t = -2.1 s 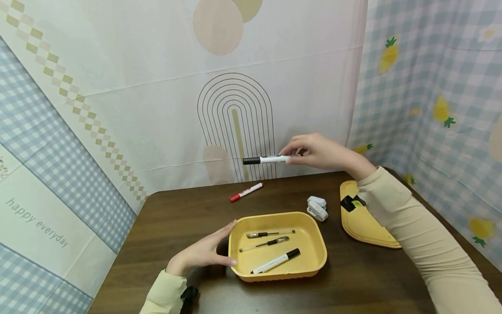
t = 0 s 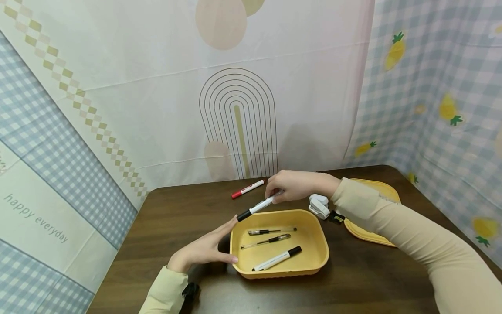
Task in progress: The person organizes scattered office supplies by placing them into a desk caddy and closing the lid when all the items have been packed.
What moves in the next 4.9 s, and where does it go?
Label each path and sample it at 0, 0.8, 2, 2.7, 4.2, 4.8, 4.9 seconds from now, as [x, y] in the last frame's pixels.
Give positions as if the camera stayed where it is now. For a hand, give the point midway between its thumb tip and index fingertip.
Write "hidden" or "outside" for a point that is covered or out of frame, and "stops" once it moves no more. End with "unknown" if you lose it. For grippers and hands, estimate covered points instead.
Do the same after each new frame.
white marker with black cap: [259, 207] [259, 225] [264, 235] [265, 235] [277, 255] stops
right hand: [271, 201] [272, 217] [277, 227] [276, 231] [266, 217] [262, 206] [263, 203]

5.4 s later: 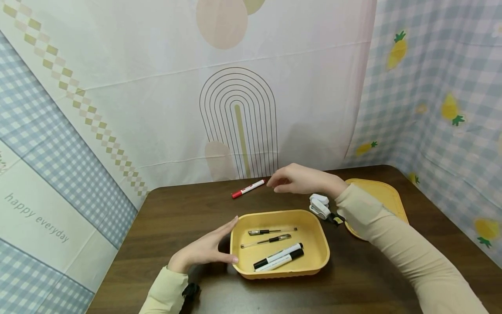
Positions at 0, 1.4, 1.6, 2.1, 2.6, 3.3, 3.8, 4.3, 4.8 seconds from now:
right hand: [273, 189] [297, 170] [299, 167] [307, 167] [313, 179] [314, 197] [313, 200] [315, 204] [315, 205]

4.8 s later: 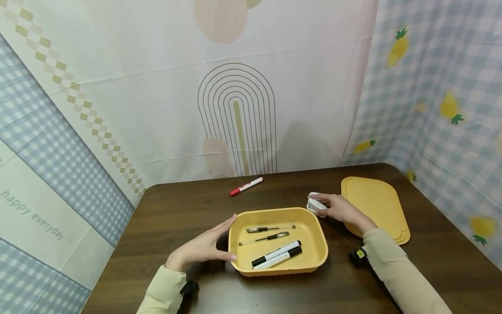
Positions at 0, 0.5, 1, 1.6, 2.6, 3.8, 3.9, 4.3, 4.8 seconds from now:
small white stapler: [317, 207] [317, 207] [318, 207] [317, 201] [313, 172] [277, 171] [273, 174] [264, 184] [260, 195]
right hand: [314, 203] [314, 203] [314, 203] [316, 199] [313, 169] [276, 171] [273, 174] [263, 184] [258, 195]

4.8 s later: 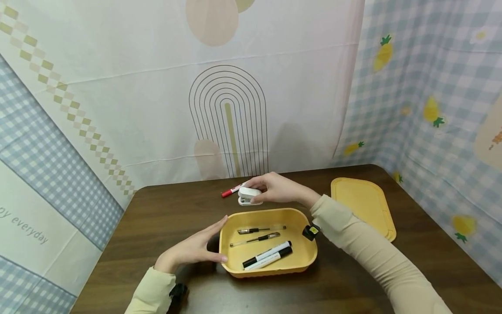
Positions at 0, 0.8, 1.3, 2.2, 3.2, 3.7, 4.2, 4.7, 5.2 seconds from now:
small white stapler: [250, 195] [246, 213] [243, 220] [238, 240] [239, 246] stops
right hand: [249, 196] [245, 215] [242, 222] [239, 240] [239, 248] [240, 248] [240, 238] [245, 213] [265, 179]

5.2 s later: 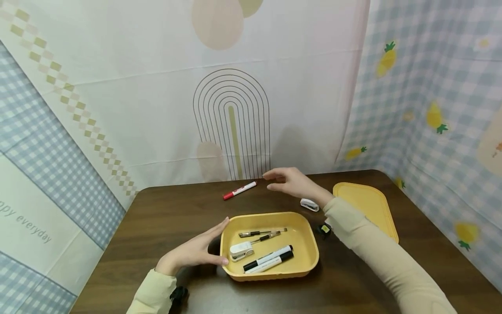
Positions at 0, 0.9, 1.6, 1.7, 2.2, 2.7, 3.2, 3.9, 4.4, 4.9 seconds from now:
small white stapler: [310, 205] [310, 205] [310, 205] [310, 205] [310, 204] [310, 204] [310, 204] [314, 194] [318, 173] [320, 155]
right hand: [267, 182] [305, 170] [307, 186] [307, 189] [307, 198] [308, 201] [309, 201] [314, 189] [317, 169] [319, 152]

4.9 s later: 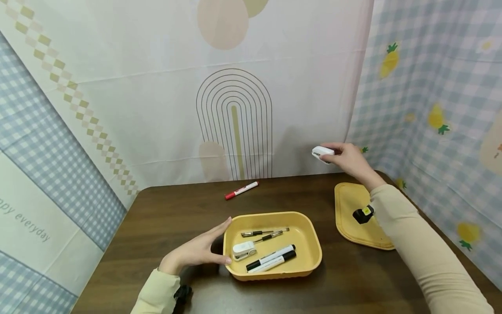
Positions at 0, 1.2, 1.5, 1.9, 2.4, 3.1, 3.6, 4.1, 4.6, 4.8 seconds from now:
small white stapler: [323, 154] [299, 164] [294, 172] [289, 187] [283, 199] [276, 221] [273, 230] [273, 233] [276, 238] [275, 240]
right hand: [322, 152] [297, 164] [291, 173] [287, 187] [281, 201] [273, 223] [272, 231] [274, 235] [276, 239] [276, 241]

